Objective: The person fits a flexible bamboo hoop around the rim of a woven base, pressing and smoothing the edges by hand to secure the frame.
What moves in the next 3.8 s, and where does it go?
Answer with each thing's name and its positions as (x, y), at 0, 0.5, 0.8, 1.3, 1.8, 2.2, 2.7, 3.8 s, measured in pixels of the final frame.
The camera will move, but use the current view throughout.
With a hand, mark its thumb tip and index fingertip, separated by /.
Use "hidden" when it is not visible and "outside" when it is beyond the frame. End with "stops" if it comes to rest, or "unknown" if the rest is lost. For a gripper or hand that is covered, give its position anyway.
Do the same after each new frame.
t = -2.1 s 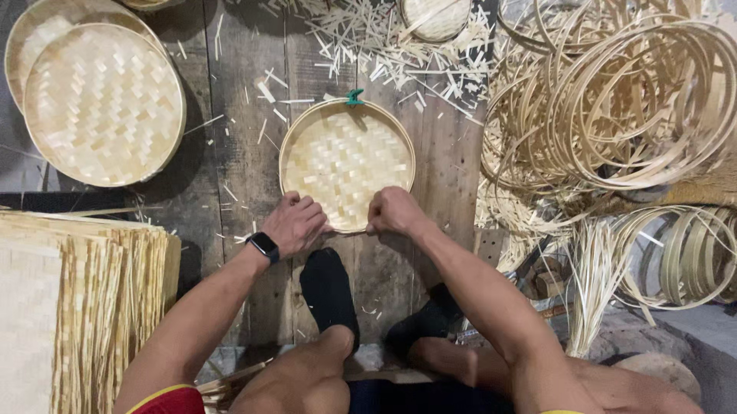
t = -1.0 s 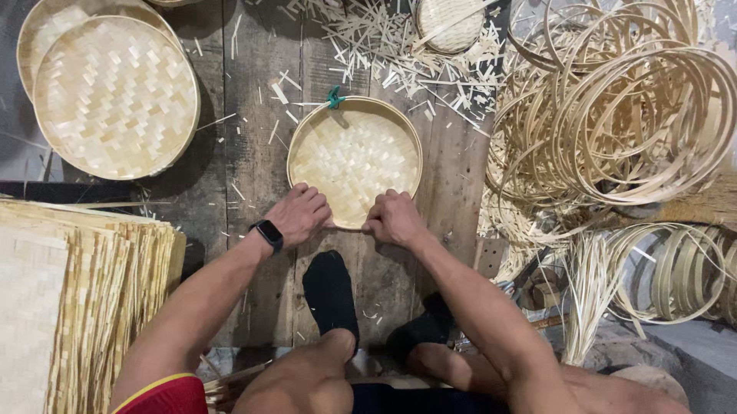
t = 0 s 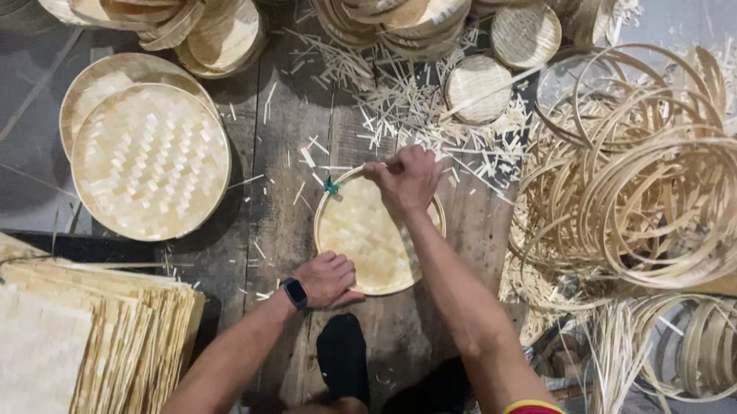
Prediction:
round woven bamboo tray with hoop rim: (379, 230) (377, 226) (374, 223) (374, 220) (373, 217) (374, 218) (370, 209) (369, 204)
small green clip: (330, 185) (326, 183) (322, 185) (321, 185) (317, 185) (315, 189) (302, 198) (303, 195)
left hand: (360, 297)/(342, 282) (363, 294)/(346, 278) (365, 291)/(348, 276) (368, 285)/(354, 275) (367, 282)/(356, 280) (370, 284)/(357, 278) (352, 275)/(345, 267) (354, 266)/(351, 264)
right hand: (365, 170)/(391, 171) (343, 173)/(360, 168) (393, 170)/(407, 171) (396, 244)/(401, 241) (389, 284)/(391, 279) (386, 290)/(386, 279) (368, 284)/(369, 273) (376, 272)/(373, 264)

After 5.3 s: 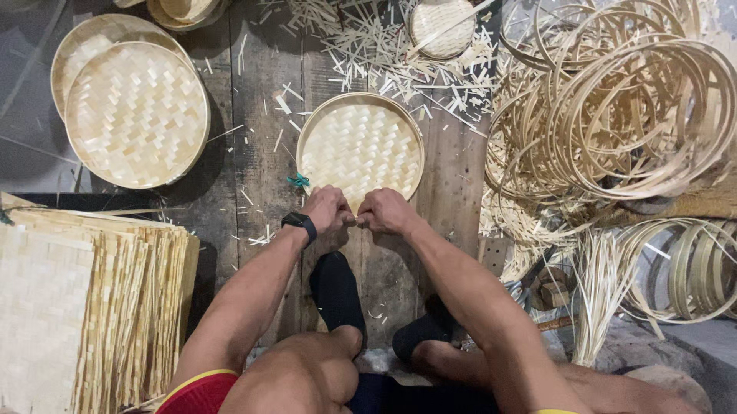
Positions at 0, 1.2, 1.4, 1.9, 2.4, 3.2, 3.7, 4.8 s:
round woven bamboo tray with hoop rim: (360, 155) (374, 175) (360, 166) (360, 166) (360, 170) (367, 163) (361, 164) (393, 201)
small green clip: (299, 181) (359, 112) (370, 103) (394, 112) (416, 147) (417, 180) (419, 199) (419, 136)
left hand: (349, 217)/(348, 212) (351, 231)/(355, 229) (377, 224)/(374, 219) (365, 224)/(358, 219) (377, 229)/(372, 224) (371, 225)/(375, 223) (380, 224)/(367, 222) (383, 148)/(377, 147)
right hand: (361, 218)/(361, 213) (426, 204)/(436, 196) (400, 210)/(413, 209) (408, 206)/(420, 204) (404, 205)/(414, 210) (408, 226)/(400, 209) (400, 209)/(410, 207) (407, 144)/(409, 145)

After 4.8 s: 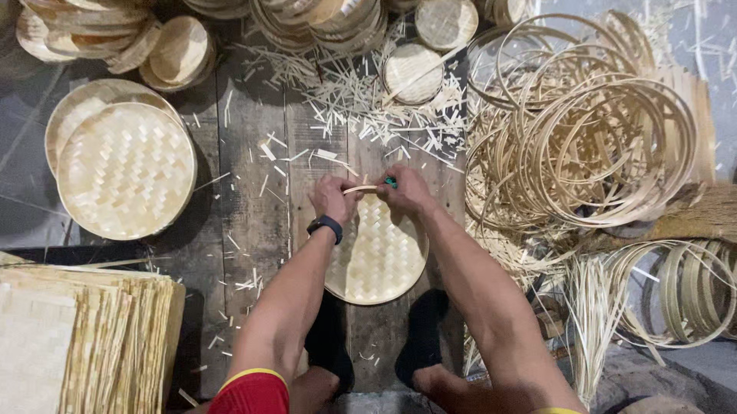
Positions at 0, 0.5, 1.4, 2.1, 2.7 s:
round woven bamboo tray with hoop rim: (371, 245) (362, 244) (370, 241) (379, 237) outside
small green clip: (390, 182) (430, 193) (516, 217) (489, 225) (471, 231)
left hand: (360, 195)/(354, 193) (347, 195)/(340, 192) (315, 236)/(311, 229) (326, 259)/(327, 262) (48, 346)/(43, 330)
right hand: (380, 190)/(383, 191) (363, 196)/(375, 191) (502, 231)/(517, 224) (430, 251)/(442, 251) (451, 224)/(457, 224)

